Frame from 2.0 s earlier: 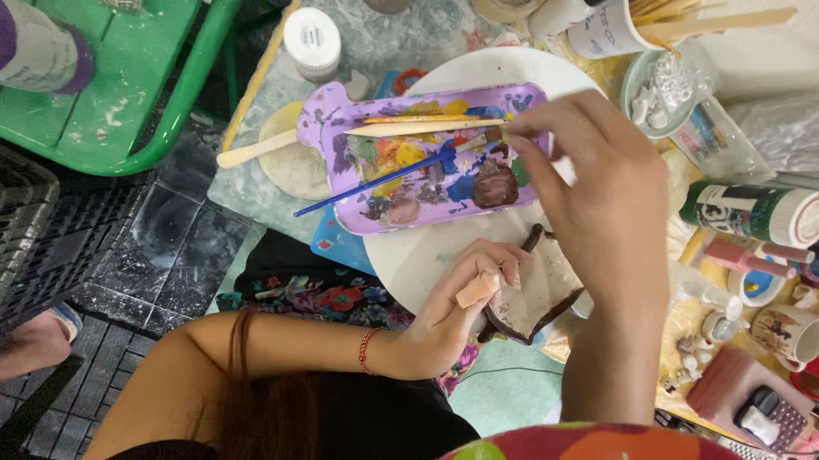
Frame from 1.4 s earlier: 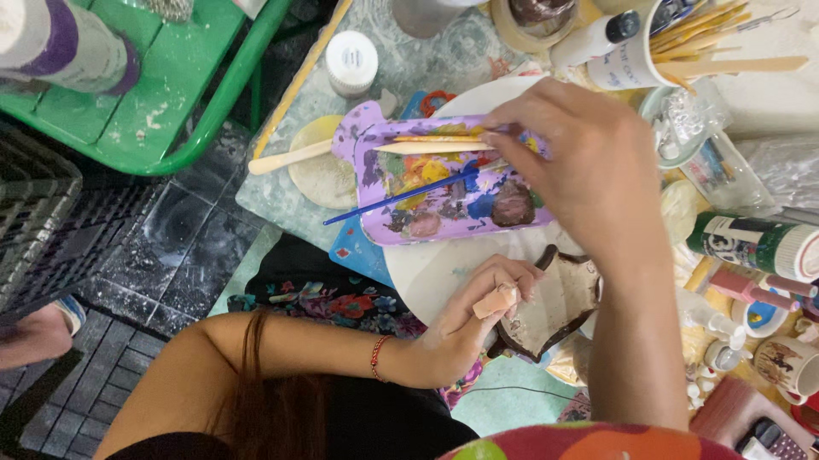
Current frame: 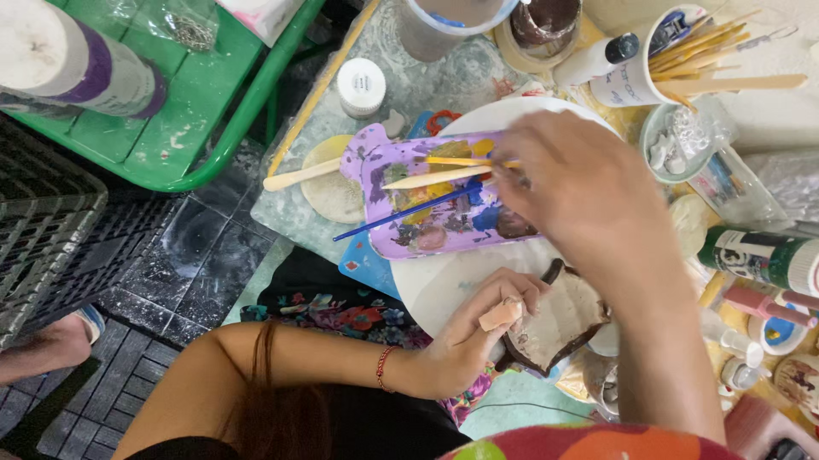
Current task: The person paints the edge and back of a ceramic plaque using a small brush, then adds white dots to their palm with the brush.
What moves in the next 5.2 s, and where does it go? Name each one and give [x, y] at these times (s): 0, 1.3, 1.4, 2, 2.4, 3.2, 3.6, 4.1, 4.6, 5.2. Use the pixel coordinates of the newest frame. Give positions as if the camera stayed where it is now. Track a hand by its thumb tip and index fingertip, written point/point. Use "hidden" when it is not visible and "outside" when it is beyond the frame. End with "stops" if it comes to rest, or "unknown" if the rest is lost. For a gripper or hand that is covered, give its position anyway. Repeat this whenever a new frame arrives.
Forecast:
small yellow paintbrush: [484, 162] [682, 373] [656, 360] [708, 394] [731, 356] [789, 441] [718, 431] [640, 435] [619, 426] [639, 437]
crumpled white tissue: hidden [665, 277] [665, 277] [665, 277] [665, 277] [711, 331] [594, 357] [583, 366] [588, 358] [581, 358]
left hand: [513, 317]/[519, 322] [529, 322]/[525, 332] [531, 321]/[524, 332] [525, 321]/[524, 326] [528, 335]/[534, 338] [558, 300]/[585, 282] [595, 356]/[616, 332] [590, 374]/[607, 353] [607, 414]/[616, 363] [593, 371]/[606, 350]
right hand: [504, 183]/[510, 157] [666, 360]/[677, 361] [639, 351]/[652, 349] [684, 371]/[707, 377] [715, 341]/[717, 329] [724, 363]/[767, 420] outside/[680, 430] [651, 452]/[655, 431] [625, 446]/[642, 435] outside/[669, 453]

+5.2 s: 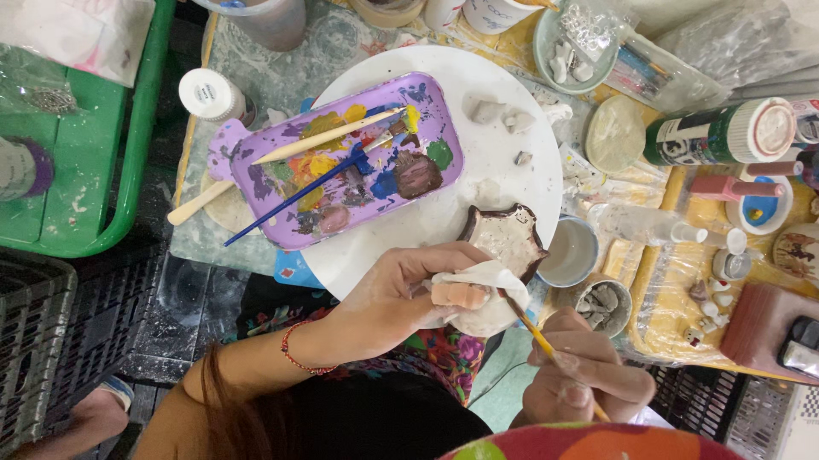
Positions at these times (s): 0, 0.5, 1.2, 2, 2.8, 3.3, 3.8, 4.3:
small yellow paintbrush: [553, 354] [558, 354] [603, 351] [591, 338] [585, 337] [604, 275] [577, 273] [614, 293]
crumpled white tissue: [488, 294] [489, 302] [484, 289] [492, 308] [481, 298] [480, 280] [485, 267] [490, 273]
left hand: [476, 302]/[500, 278] [481, 308]/[504, 298] [477, 296]/[499, 284] [487, 312]/[506, 298] [476, 301]/[494, 286] [468, 283]/[489, 268] [477, 283]/[498, 254] [476, 290]/[498, 266]
right hand: [582, 386]/[585, 362] [568, 360]/[575, 339] [633, 366]/[626, 350] [623, 345]/[613, 333] [622, 346]/[613, 335] [597, 270]/[605, 276] [566, 269]/[580, 277] [613, 284]/[614, 296]

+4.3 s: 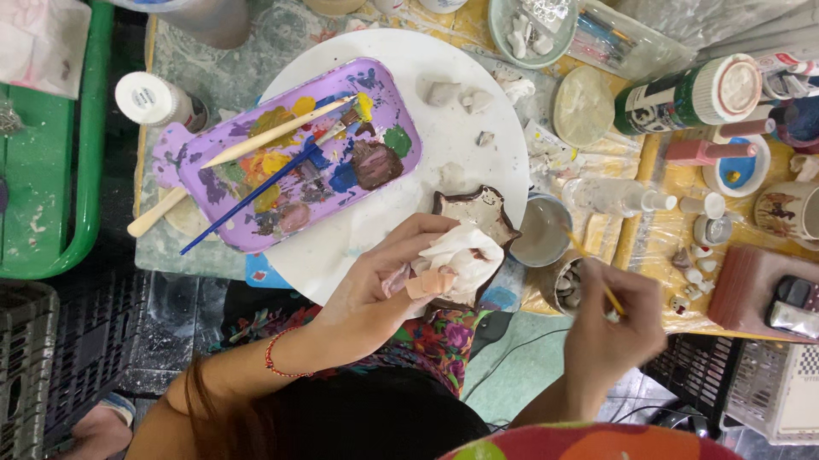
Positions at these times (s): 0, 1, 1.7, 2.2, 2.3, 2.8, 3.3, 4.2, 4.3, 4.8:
small yellow paintbrush: [594, 273] [530, 312] [541, 329] [510, 288] [512, 288] [525, 299] [553, 249] [543, 322] [521, 314] [516, 314]
crumpled white tissue: [463, 262] [468, 280] [457, 260] [458, 272] [459, 272] [459, 272] [452, 243] [471, 264] [470, 267] [464, 280]
left hand: [445, 282]/[469, 255] [454, 295]/[475, 252] [439, 280]/[462, 231] [448, 276]/[457, 232] [450, 279]/[460, 235] [446, 280]/[448, 245] [449, 282]/[442, 208] [466, 303]/[455, 216] [464, 305]/[449, 217] [462, 310]/[441, 216]
right hand: [592, 264]/[595, 276] [530, 309]/[552, 319] [545, 335]/[568, 327] [517, 289]/[531, 299] [519, 292]/[534, 302] [530, 301]/[547, 309] [557, 259]/[566, 252] [553, 328]/[569, 329] [522, 316]/[546, 324] [519, 315]/[541, 322]

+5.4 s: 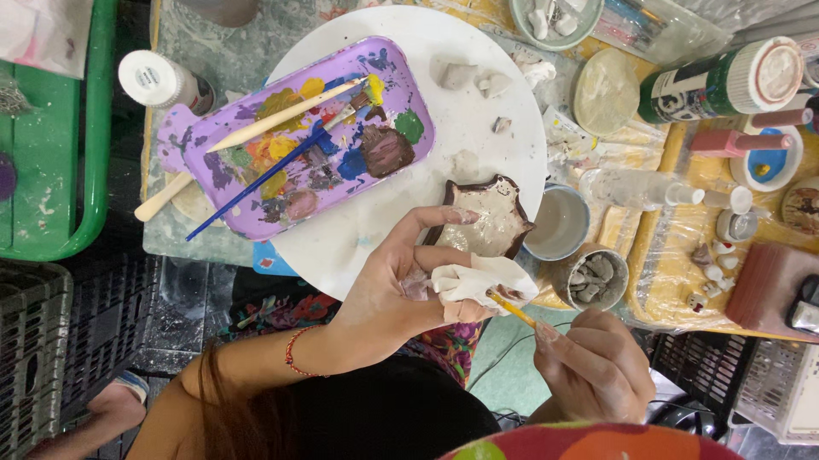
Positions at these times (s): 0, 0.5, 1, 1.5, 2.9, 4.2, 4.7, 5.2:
small yellow paintbrush: [535, 325] [544, 331] [546, 324] [551, 320] [595, 264] [558, 324] [542, 317] [570, 334]
crumpled white tissue: [482, 285] [478, 279] [484, 280] [479, 282] [476, 253] [477, 277] [484, 282] [485, 272]
left hand: [476, 313]/[469, 221] [474, 311]/[467, 218] [478, 309]/[462, 217] [476, 309]/[449, 223] [473, 284]/[443, 196] [472, 306]/[446, 208] [479, 313]/[462, 218] [477, 304]/[457, 213]
right hand: [535, 321]/[559, 337] [547, 338]/[574, 348] [551, 322]/[565, 316] [553, 319]/[569, 312] [597, 270]/[601, 260] [568, 330]/[589, 335] [551, 319]/[575, 327] [579, 334]/[586, 331]

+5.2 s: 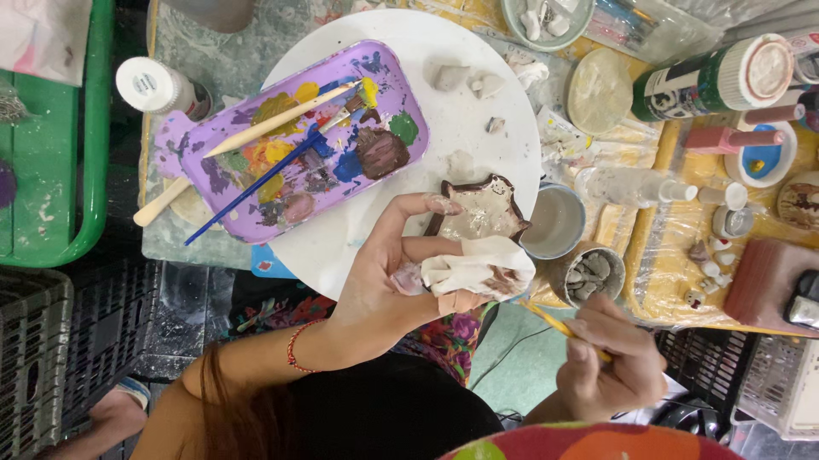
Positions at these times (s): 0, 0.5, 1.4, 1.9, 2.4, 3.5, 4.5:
small yellow paintbrush: [567, 331] [548, 314] [531, 297] [533, 308] [541, 316] [551, 266] [540, 318]
crumpled white tissue: [480, 270] [480, 277] [467, 292] [466, 300] [462, 293] [474, 266] [478, 295]
left hand: [472, 301]/[451, 211] [472, 306]/[457, 228] [470, 322]/[494, 292] [465, 319]/[490, 307] [487, 298]/[494, 300] [470, 261]/[488, 273] [487, 293]/[496, 303]
right hand: [576, 330]/[583, 327] [551, 311]/[570, 305] [544, 304]/[569, 308] [539, 312]/[567, 326] [553, 319]/[573, 330] [550, 266]/[554, 258] [549, 321]/[567, 327]

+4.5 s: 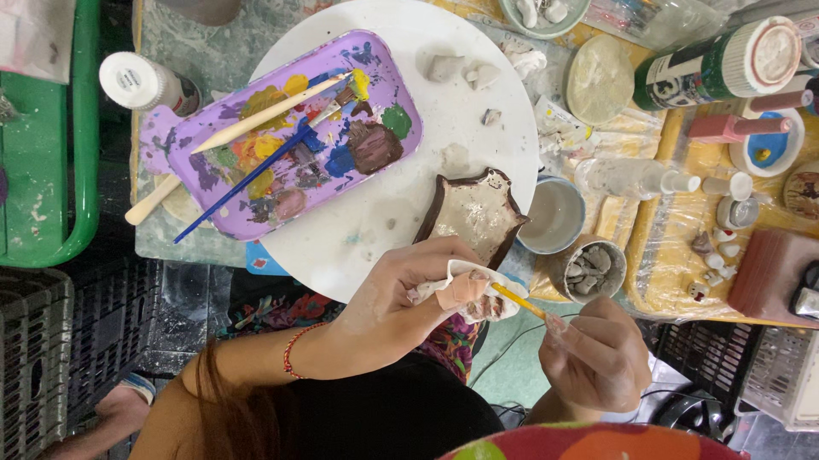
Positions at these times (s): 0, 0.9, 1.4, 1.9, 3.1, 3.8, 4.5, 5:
small yellow paintbrush: [539, 313] [558, 335] [534, 322] [542, 325] [608, 351] [563, 233] [616, 286] [558, 308]
crumpled white tissue: [473, 291] [470, 291] [474, 306] [469, 298] [469, 300] [475, 271] [480, 275] [480, 296]
left hand: [482, 289]/[492, 299] [469, 286]/[485, 294] [477, 301]/[486, 312] [470, 290]/[482, 297] [468, 292]/[485, 308] [476, 278]/[498, 274] [481, 276]/[500, 261] [490, 296]/[513, 286]
right hand: [548, 316]/[567, 322] [568, 346]/[586, 349] [550, 325]/[567, 330] [551, 328]/[571, 334] [608, 370]/[621, 359] [573, 249]/[580, 250] [633, 293]/[644, 301] [564, 309]/[594, 314]

